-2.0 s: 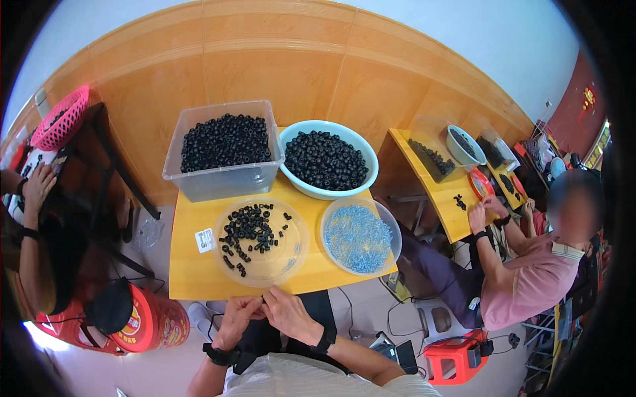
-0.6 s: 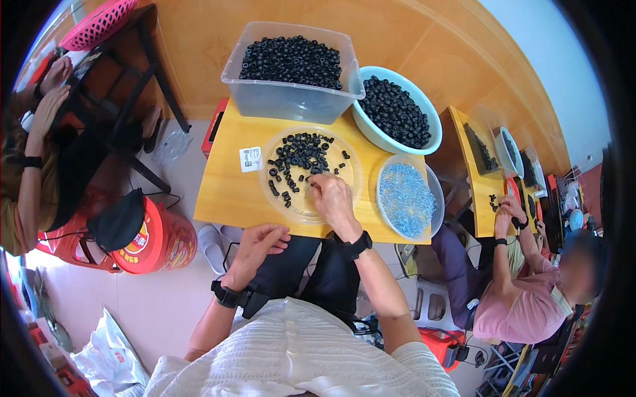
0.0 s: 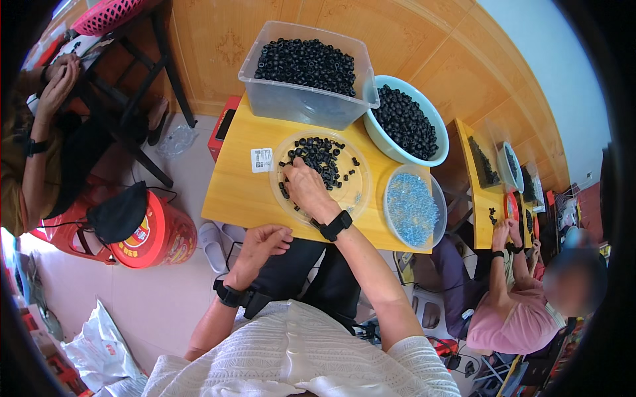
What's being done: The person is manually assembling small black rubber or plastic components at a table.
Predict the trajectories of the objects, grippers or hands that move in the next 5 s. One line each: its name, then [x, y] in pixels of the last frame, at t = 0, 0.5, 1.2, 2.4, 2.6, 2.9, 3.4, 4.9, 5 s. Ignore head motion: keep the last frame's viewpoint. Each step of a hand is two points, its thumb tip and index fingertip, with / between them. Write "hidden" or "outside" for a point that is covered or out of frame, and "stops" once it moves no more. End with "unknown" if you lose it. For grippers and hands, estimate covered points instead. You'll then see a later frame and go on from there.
small black plastic shell: hidden [288, 222] [285, 232] [281, 230] [282, 230] [284, 230] [285, 229] [284, 235] [283, 236]
left hand: [283, 230]/[290, 232] [283, 227]/[288, 218] [282, 233]/[282, 227] [278, 232]/[278, 226] [278, 232]/[278, 226] [281, 232]/[281, 226] [284, 232]/[283, 226] [278, 239]/[279, 229] [278, 238]/[279, 229]
right hand: [291, 182]/[287, 175] [293, 223]/[294, 216] [354, 196]/[357, 194] [338, 198]/[344, 194] [337, 197]/[341, 192] [336, 195]/[337, 190] [335, 198]/[336, 193] [316, 197]/[313, 190] [316, 197]/[313, 191]

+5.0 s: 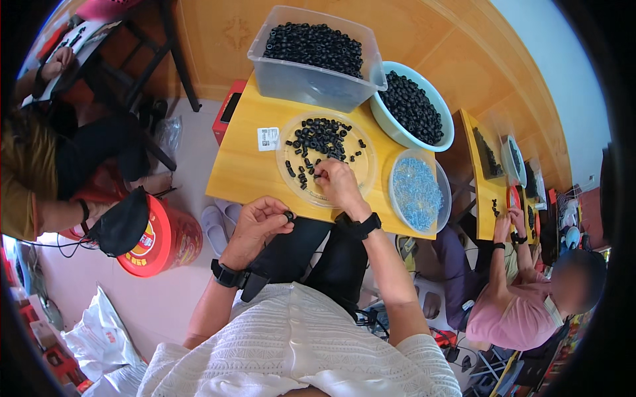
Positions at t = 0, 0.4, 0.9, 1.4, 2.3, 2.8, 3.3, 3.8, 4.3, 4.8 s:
small black plastic plunger: [317, 176] [316, 183] [300, 214] hidden hidden hidden hidden hidden hidden hidden
left hand: [284, 218]/[285, 209] [283, 216]/[283, 206] [288, 217]/[289, 206] [292, 220]/[292, 210] [295, 217]/[294, 208] [296, 212]/[296, 205] [292, 209]/[293, 202] [297, 214]/[297, 205] [295, 216]/[294, 209] [292, 212]/[291, 205]
right hand: [322, 179]/[320, 172] [317, 187]/[317, 182] [307, 214]/[301, 205] [308, 217]/[302, 209] [306, 214]/[306, 211] [310, 208]/[310, 209] [312, 208]/[314, 206] [309, 212]/[312, 210] [306, 212]/[308, 210] [297, 217]/[302, 211]

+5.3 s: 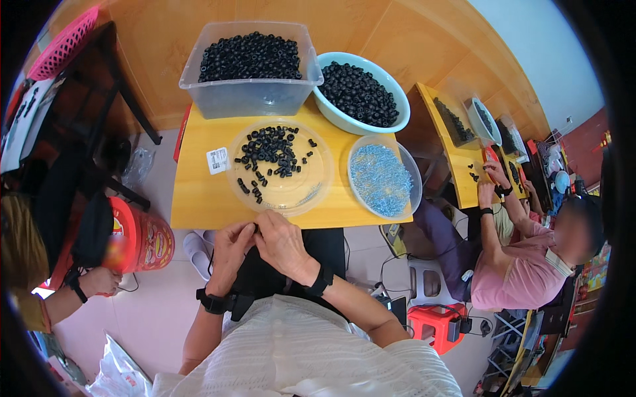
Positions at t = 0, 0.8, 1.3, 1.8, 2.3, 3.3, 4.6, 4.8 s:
pinch of small metal springs: hidden hidden hidden hidden hidden [382, 183] [312, 176] [319, 165]
left hand: [251, 226]/[255, 223] [259, 233]/[262, 242] [261, 231]/[270, 238] [249, 226]/[258, 224] [249, 229]/[258, 228] unknown
right hand: [258, 232]/[263, 225] [264, 236]/[269, 230] [266, 235]/[271, 229] [378, 94]/[387, 79] [383, 181]/[383, 178] [382, 183]/[383, 181] [316, 177]/[316, 173] [319, 166]/[318, 166]

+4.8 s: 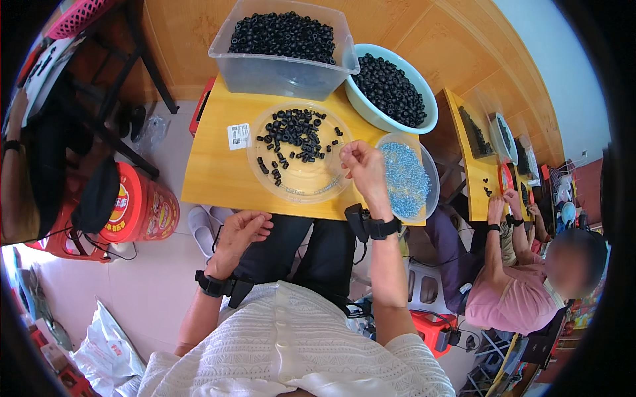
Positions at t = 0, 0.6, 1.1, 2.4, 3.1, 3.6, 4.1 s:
pinch of small metal springs: [343, 155] [342, 173] hidden hidden hidden hidden hidden
small black plastic shell: hidden hidden hidden [264, 139] [268, 132] [285, 192] [285, 201]
left hand: [262, 217]/[269, 217] [263, 217]/[271, 218] [260, 218]/[269, 217] [256, 140]/[259, 136] [269, 139]/[273, 130] [284, 197]/[286, 181] [283, 207]/[284, 194]
right hand: [343, 156]/[342, 156] [344, 174]/[343, 170] [318, 173]/[324, 170] [313, 173]/[313, 167] [314, 173]/[316, 168] [298, 190]/[297, 187] [297, 202]/[295, 198]

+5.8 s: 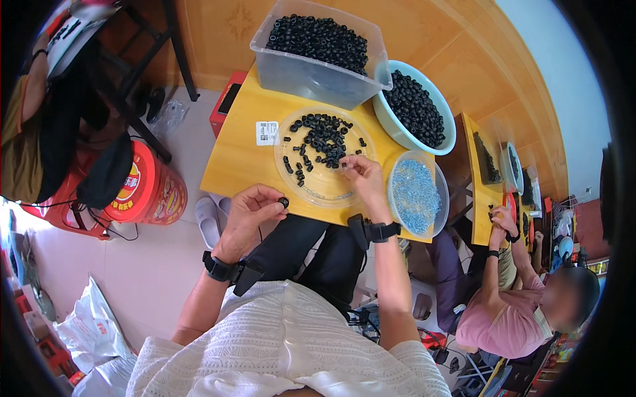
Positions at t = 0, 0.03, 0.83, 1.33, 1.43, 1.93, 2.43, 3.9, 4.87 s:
small black plastic shell: [283, 202] [283, 203] [292, 207] [293, 209] [292, 209] [297, 215] [300, 208] hidden hidden
small black plastic plunger: [343, 165] [342, 166] [308, 208] [302, 210] [299, 211] hidden hidden hidden hidden
left hand: [280, 205]/[280, 196] [280, 205]/[280, 196] [287, 210]/[290, 200] [288, 212]/[291, 202] [288, 212]/[291, 203] [293, 218]/[295, 208] [298, 212]/[298, 204] [298, 213]/[303, 222] [263, 158]/[261, 156]
right hand: [346, 172]/[343, 165] [345, 174]/[341, 166] [313, 209]/[305, 201] [305, 211]/[301, 204] [305, 211]/[301, 204] [306, 214]/[304, 209] [309, 205]/[308, 203] [307, 221]/[311, 215] [271, 273]/[266, 267]

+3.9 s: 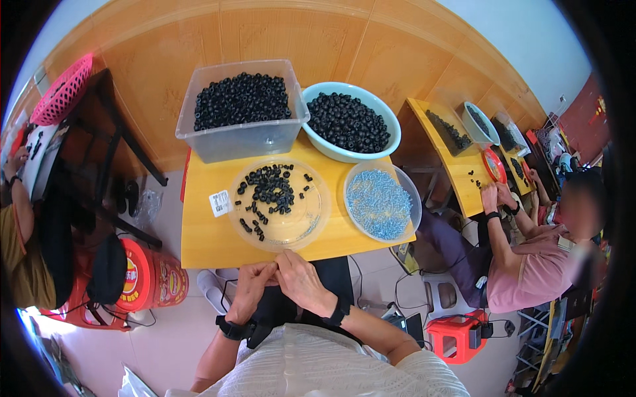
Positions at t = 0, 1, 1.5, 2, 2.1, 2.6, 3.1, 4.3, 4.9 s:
small black plastic shell: hidden hidden hidden hidden hidden [241, 191] [241, 191] [249, 260] [250, 265]
left hand: [272, 264]/[280, 270] [228, 225]/[227, 224] [218, 228]/[220, 226] [225, 213]/[228, 211] [230, 216]/[229, 214] [205, 234]/[213, 230] [217, 235]/[216, 233] [249, 264]/[247, 254] [251, 269]/[250, 259]
right hand: [281, 268]/[283, 262] [267, 322]/[260, 318] [262, 290]/[260, 270] [225, 301]/[226, 279] [225, 300]/[227, 281] [227, 310]/[223, 290] [254, 194]/[252, 188] [297, 221]/[295, 212] [316, 190]/[318, 190]

